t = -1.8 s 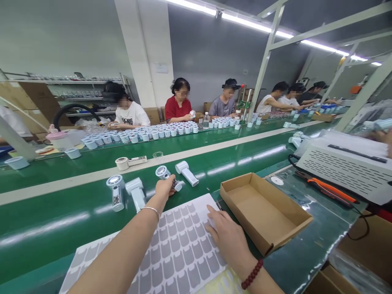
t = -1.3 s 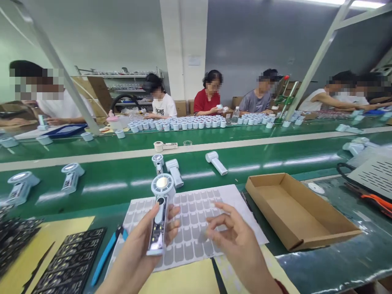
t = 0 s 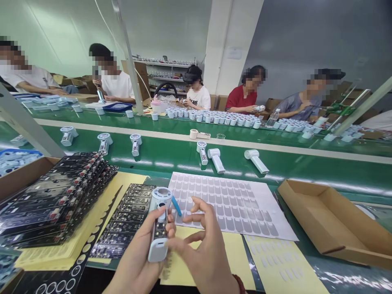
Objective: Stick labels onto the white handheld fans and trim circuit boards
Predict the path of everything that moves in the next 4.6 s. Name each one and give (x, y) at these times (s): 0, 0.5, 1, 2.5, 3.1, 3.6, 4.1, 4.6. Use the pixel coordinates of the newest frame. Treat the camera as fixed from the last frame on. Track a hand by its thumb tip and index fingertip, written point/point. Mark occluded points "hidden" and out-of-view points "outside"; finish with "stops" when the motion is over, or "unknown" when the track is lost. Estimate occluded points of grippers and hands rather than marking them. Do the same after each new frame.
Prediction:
white handheld fan: (160, 222) (156, 225) (159, 213) (196, 202) (227, 190) (212, 152) (213, 155) (213, 155)
white handheld fan: (202, 152) (202, 152) (202, 152) (202, 152) (202, 152) (202, 152) (234, 151) (235, 152)
left hand: (164, 211)/(168, 207) (168, 223)/(170, 217) (169, 211)/(171, 205) (185, 193)/(188, 192) (220, 214)/(207, 192) (203, 154)/(201, 155) (229, 154)/(223, 153) (222, 162)/(224, 162)
right hand: (171, 237)/(189, 203) (179, 241)/(174, 248) (179, 237)/(182, 242) (190, 226)/(193, 229) (220, 199)/(222, 207) (269, 216)/(258, 202) (273, 214)/(260, 201) (272, 210)/(266, 202)

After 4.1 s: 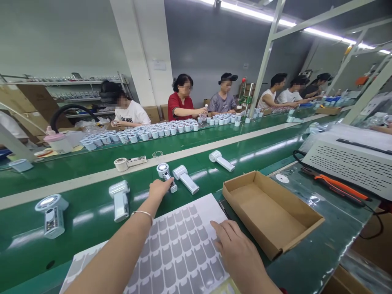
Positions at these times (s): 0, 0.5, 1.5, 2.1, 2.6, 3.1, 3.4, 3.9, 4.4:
white handheld fan: (167, 177) (151, 196) outside outside outside outside outside outside outside
left hand: (170, 177)/(165, 177) (151, 205)/(153, 203) outside outside outside outside outside outside outside

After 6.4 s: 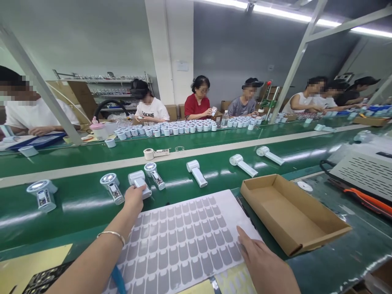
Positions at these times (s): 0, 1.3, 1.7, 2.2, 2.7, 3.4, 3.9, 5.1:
white handheld fan: (139, 184) (131, 207) stops
white handheld fan: (154, 175) hidden outside outside outside outside outside hidden
right hand: (251, 249)/(234, 228) (215, 272)/(217, 248) outside outside outside outside outside outside

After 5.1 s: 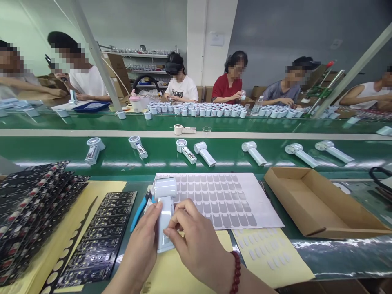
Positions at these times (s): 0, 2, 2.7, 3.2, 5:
white handheld fan: (186, 150) (158, 209) (141, 235) (138, 235) hidden
right hand: (169, 231)/(170, 236) (218, 189)/(221, 176) (147, 265)/(156, 225) (142, 264)/(152, 222) (154, 245)/(157, 249)

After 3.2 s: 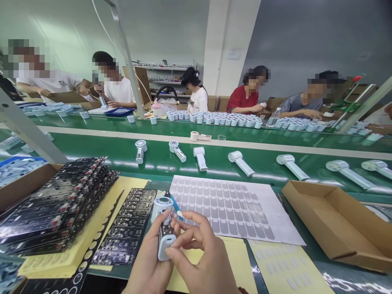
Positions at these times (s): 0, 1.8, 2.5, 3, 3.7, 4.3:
white handheld fan: (165, 226) hidden (186, 179) (176, 152) (190, 156) (190, 156)
white handheld fan: (177, 151) (177, 151) (177, 151) (177, 151) (199, 156) (169, 222)
right hand: (169, 251)/(177, 216) (177, 238)/(179, 242) (240, 201)/(235, 191) (257, 196)/(250, 186) (258, 192)/(254, 182) (181, 251)/(188, 216)

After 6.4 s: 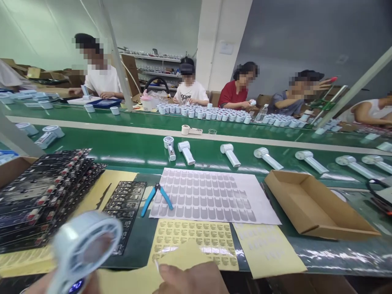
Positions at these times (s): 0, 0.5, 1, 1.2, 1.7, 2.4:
white handheld fan: hidden hidden (193, 232) (197, 224) (195, 213) (185, 201)

